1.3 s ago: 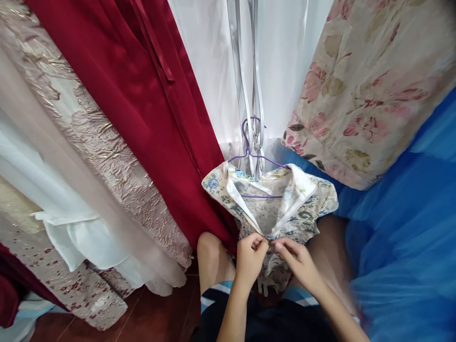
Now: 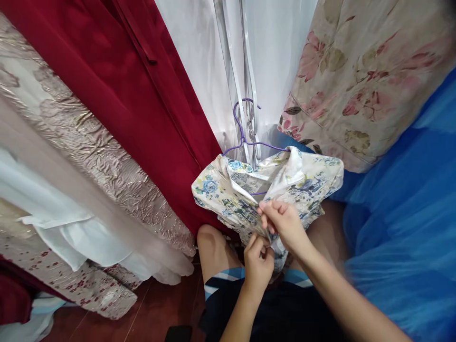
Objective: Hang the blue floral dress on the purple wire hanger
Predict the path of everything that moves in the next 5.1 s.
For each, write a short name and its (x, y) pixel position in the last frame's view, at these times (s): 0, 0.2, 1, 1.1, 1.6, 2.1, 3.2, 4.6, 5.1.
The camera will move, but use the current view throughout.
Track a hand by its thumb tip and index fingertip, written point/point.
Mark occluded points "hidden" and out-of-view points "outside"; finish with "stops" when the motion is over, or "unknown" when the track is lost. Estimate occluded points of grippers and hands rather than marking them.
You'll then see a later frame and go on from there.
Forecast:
blue floral dress: (267, 198) (258, 203) (250, 206) (246, 203) (270, 227) (273, 264) (252, 207) hidden hidden
left hand: (267, 248)/(271, 251) (272, 247)/(275, 254) (223, 146)/(225, 152) (189, 145)/(194, 154) (225, 201)/(228, 206) (281, 235)/(277, 220) (193, 170)/(198, 170) unknown
right hand: (259, 203)/(258, 216) (254, 163)/(252, 177) (251, 178)/(257, 191) (254, 189)/(260, 200) (268, 224)/(275, 236) (274, 240)/(270, 236) (273, 156)/(273, 163) unknown

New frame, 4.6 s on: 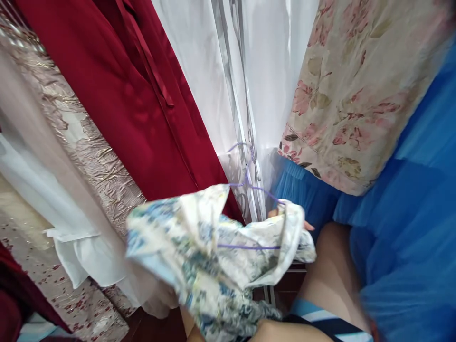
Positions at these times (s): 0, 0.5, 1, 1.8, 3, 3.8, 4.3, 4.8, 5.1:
blue floral dress: hidden hidden (259, 231) (268, 227) (255, 222) (281, 241) (288, 284) (334, 271) (316, 229)

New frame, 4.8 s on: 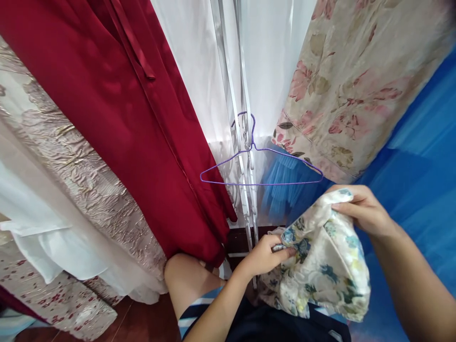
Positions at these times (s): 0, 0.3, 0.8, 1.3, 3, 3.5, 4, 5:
blue floral dress: (321, 256) (306, 217) (267, 206) (266, 209) hidden hidden (236, 229) (236, 213)
purple wire hanger: (255, 161) (255, 161) (255, 161) (255, 161) hidden hidden (235, 160) (235, 160)
left hand: (294, 249)/(298, 247) (271, 230)/(258, 241) (198, 196)/(204, 197) (206, 169)/(210, 170) unknown
right hand: (331, 203)/(326, 203) (319, 149)/(316, 152) (287, 156)/(283, 157) (286, 155)/(281, 160) (295, 295)/(267, 269) (276, 284)/(258, 280) (251, 242)/(251, 241) (249, 172)/(248, 177)

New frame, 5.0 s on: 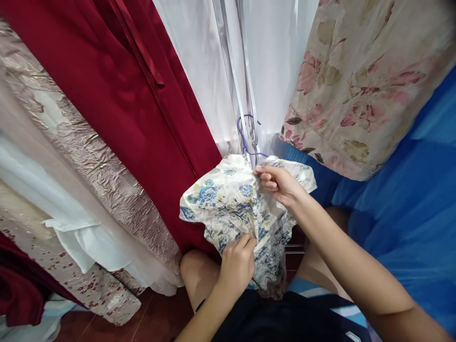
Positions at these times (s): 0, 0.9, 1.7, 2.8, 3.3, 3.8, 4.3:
blue floral dress: (246, 211) (247, 208) (269, 256) (276, 220) (264, 212) (263, 219) (270, 221)
left hand: (249, 250)/(256, 254) (194, 158)/(199, 159) (272, 209)/(273, 214) (226, 225)/(222, 229) (215, 168)/(217, 158) (207, 170)/(208, 174) (216, 170)/(214, 166)
right hand: (257, 170)/(256, 175) (254, 197)/(261, 203) (266, 232)/(266, 240) (279, 162)/(277, 168) (280, 160)/(278, 166) (315, 162)/(292, 173) (317, 165)/(314, 167)

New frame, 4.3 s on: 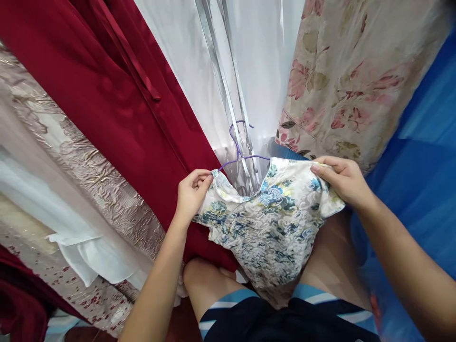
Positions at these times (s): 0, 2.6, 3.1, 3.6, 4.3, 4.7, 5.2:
blue floral dress: (267, 226) (254, 228) (249, 227) (258, 225) (260, 231) (249, 225) (256, 222)
purple wire hanger: (239, 159) hidden (252, 163) stops
right hand: (310, 169)/(308, 170) (286, 234)/(285, 219) (296, 197)/(290, 201) (295, 187)/(293, 200) (291, 209)/(288, 217) (259, 243)/(263, 242) (269, 251)/(275, 257)

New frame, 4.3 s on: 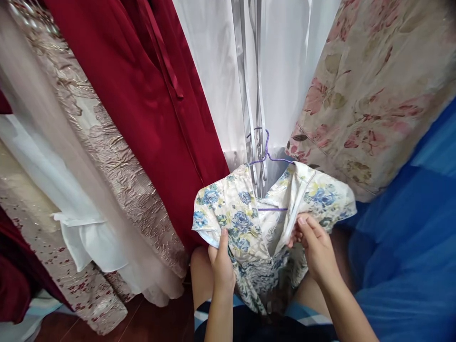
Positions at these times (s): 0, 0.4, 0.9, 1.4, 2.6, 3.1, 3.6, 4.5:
blue floral dress: (264, 237) (252, 231) (259, 229) (278, 223) (267, 215) (284, 218) (285, 245) (301, 267)
right hand: (298, 220)/(293, 228) (260, 250)/(263, 251) (269, 260)/(274, 267) (276, 259)/(277, 267) (276, 189)/(278, 194) (285, 220)/(287, 228) unknown

